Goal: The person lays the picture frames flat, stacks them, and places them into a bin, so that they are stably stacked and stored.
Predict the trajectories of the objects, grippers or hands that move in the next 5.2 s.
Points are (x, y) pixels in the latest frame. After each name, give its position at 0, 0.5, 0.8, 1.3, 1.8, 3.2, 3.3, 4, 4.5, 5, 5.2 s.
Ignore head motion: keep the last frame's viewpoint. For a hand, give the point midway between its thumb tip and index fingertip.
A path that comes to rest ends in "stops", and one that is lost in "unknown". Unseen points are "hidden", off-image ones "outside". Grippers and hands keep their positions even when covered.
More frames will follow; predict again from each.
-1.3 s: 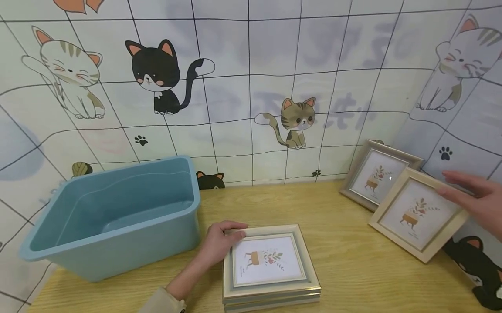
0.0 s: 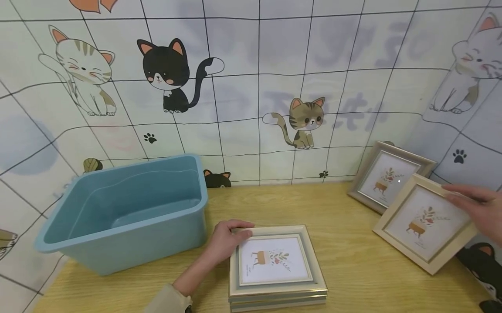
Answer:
cream wooden picture frame: (428, 223) (427, 227) (416, 227) (359, 233) (318, 239) (309, 235) (308, 235) (297, 230) (288, 232) (282, 249) (281, 251)
left hand: (256, 229) (252, 219) (256, 212) (294, 214) (305, 211) (286, 222) (284, 222) (264, 215) (256, 209) (256, 219) (257, 221)
right hand: (450, 187) (450, 187) (447, 184) (392, 191) (348, 196) (349, 196) (349, 196) (344, 205) (332, 217) (326, 241) (325, 245)

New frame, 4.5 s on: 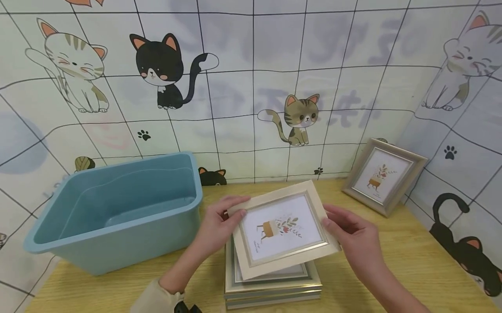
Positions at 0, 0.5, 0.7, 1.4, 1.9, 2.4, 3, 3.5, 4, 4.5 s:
cream wooden picture frame: (282, 229) (277, 245) (276, 247) (272, 249) stops
left hand: (251, 206) (251, 216) (252, 218) (250, 221) stops
right hand: (326, 213) (320, 237) (319, 241) (315, 245) (312, 245) (312, 243) (319, 228) (355, 168) (388, 142) (413, 141)

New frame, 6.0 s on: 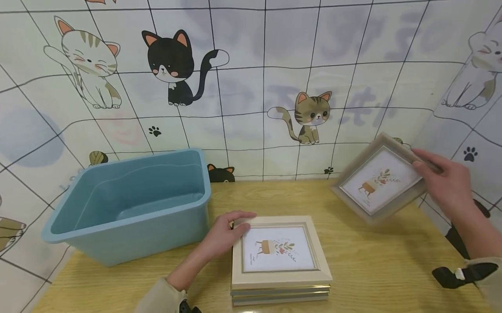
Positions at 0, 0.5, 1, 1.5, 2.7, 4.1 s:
silver-gray picture frame: (380, 180) (368, 179) (340, 203) (304, 227) (300, 240) (301, 225)
left hand: (256, 221) (258, 219) (267, 198) (282, 199) (287, 215) (270, 212)
right hand: (419, 154) (416, 157) (388, 169) (343, 186) (336, 198) (347, 198)

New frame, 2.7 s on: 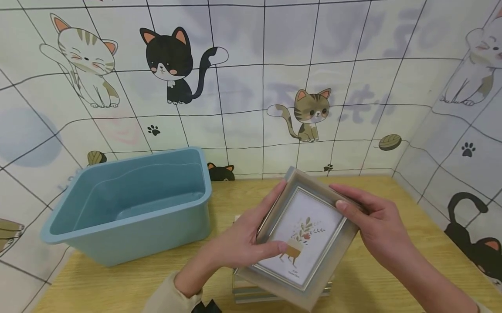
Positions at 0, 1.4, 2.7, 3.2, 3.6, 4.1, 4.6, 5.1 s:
silver-gray picture frame: (302, 237) (303, 223) (284, 237) (283, 238) stops
left hand: (289, 212) (271, 210) (258, 205) (257, 208) (258, 209) (258, 211) (256, 206) (238, 193)
right hand: (337, 195) (348, 195) (331, 237) (326, 239) (326, 240) (327, 239) (330, 234) (300, 175)

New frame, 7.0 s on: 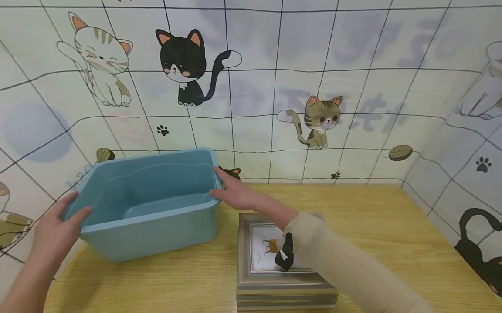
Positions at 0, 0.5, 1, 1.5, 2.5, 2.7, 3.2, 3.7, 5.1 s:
blue plastic bin: (147, 204) (164, 201) (180, 198) (194, 195) (221, 191) (229, 189) (245, 187) (258, 186) (264, 184)
left hand: (80, 196) (100, 192) (122, 189) (137, 187) (167, 183) (175, 181) (193, 178) (206, 176) (232, 230)
right hand: (215, 177) (228, 173) (241, 171) (254, 170) (278, 170) (286, 170) (302, 170) (316, 171) (335, 231)

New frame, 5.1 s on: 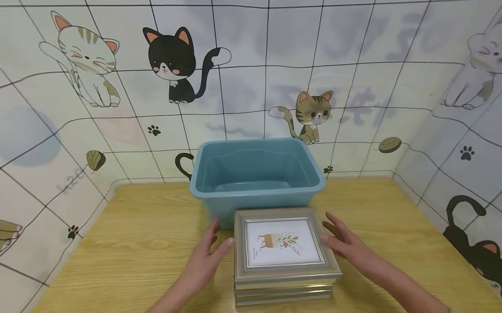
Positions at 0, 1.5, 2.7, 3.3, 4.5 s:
left hand: (227, 227) (242, 231) (241, 233) (240, 236) (236, 226)
right hand: (328, 224) (322, 232) (320, 231) (321, 232) (322, 224)

